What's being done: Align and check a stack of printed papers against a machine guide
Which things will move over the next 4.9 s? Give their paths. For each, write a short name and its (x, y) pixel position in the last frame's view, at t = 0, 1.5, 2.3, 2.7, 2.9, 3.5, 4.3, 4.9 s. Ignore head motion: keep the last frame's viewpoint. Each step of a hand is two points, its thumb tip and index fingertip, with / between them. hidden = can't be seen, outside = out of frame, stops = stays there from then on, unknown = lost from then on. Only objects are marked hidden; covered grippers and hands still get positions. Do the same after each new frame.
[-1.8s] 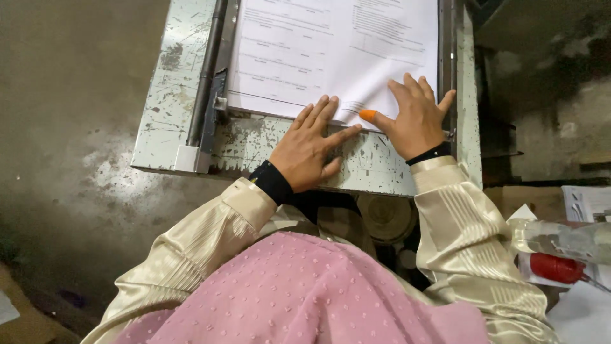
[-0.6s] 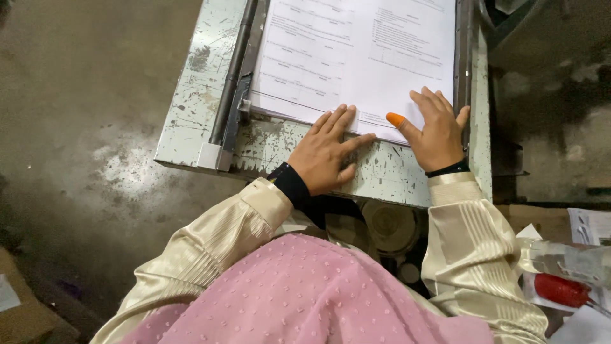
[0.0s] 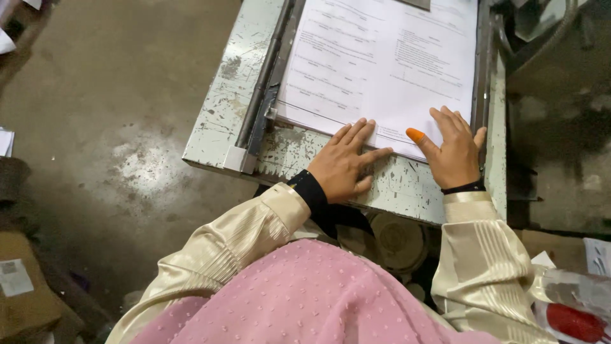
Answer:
left hand: (370, 180)/(391, 148) (362, 165)/(377, 145) (364, 161)/(371, 140) (363, 161)/(370, 139) (362, 161)/(369, 139) (361, 164)/(372, 140) stops
right hand: (412, 130)/(430, 110) (416, 145)/(424, 128) (374, 161)/(385, 132) (371, 161)/(381, 133) (371, 161)/(379, 133) (391, 63)/(374, 28) (403, 141)/(411, 119) (395, 144)/(404, 122)

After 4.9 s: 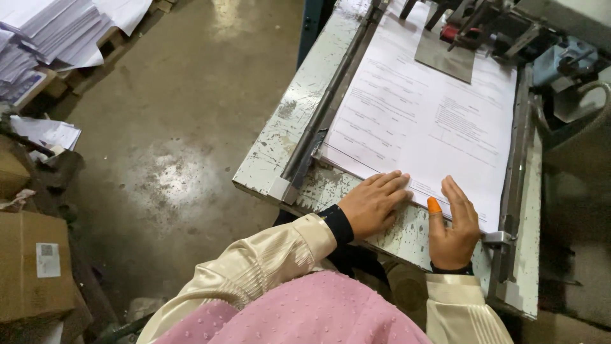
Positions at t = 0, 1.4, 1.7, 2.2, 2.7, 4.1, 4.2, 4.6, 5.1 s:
stack of printed white paper sheets: (425, 115) (425, 115) (425, 115) (426, 136) (425, 144) (426, 144) (426, 146) stops
left hand: (393, 215)/(406, 197) (394, 217)/(406, 197) (397, 223)/(411, 201) (400, 216)/(428, 200) (401, 222)/(434, 204) (408, 220)/(431, 201) stops
right hand: (431, 200)/(443, 182) (431, 203)/(446, 185) (456, 210)/(513, 185) (445, 202)/(500, 172) (449, 195)/(499, 171) (448, 202)/(496, 180) (447, 203)/(494, 179) (444, 197)/(487, 175) (444, 201)/(488, 178)

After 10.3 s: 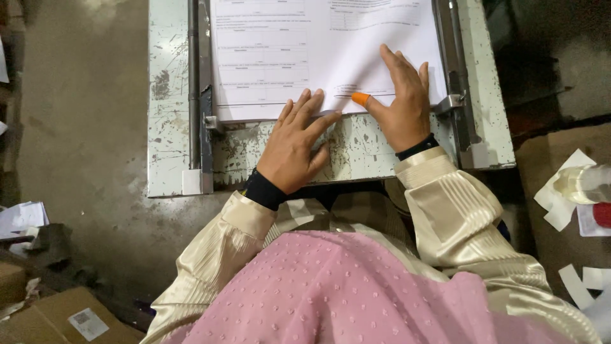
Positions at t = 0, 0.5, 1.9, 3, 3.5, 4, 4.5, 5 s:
stack of printed white paper sheets: (325, 51) (326, 52) (330, 45) (331, 49) (335, 44) (334, 41) (328, 45) (323, 37)
right hand: (355, 96)/(382, 50) (356, 97)/(385, 50) (356, 97)/(380, 53) (355, 98)/(381, 52) (351, 93)/(380, 51) (364, 101)/(391, 53) (361, 101)/(389, 55) (349, 108)/(349, 93)

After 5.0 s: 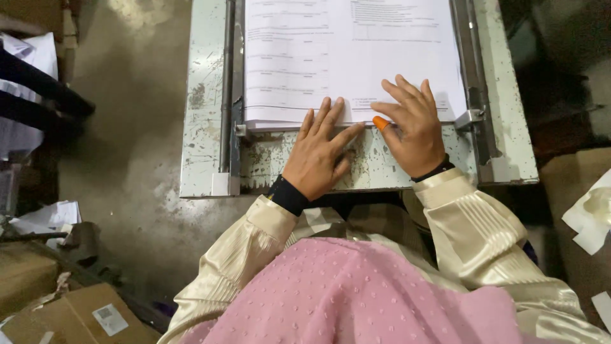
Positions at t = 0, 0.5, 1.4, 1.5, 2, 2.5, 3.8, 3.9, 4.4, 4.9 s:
left hand: (346, 157)/(364, 123) (347, 160)/(352, 120) (346, 157)/(352, 119) (347, 158)/(351, 120) (348, 160)/(353, 118) (343, 162)/(363, 127) stops
right hand: (372, 120)/(372, 106) (372, 124)/(360, 113) (369, 108)/(367, 107) (371, 108)/(368, 107) (392, 111)/(397, 89) (383, 106)/(403, 72) (386, 114)/(403, 80) (385, 114)/(402, 81) (383, 111)/(401, 78) (380, 111)/(400, 76)

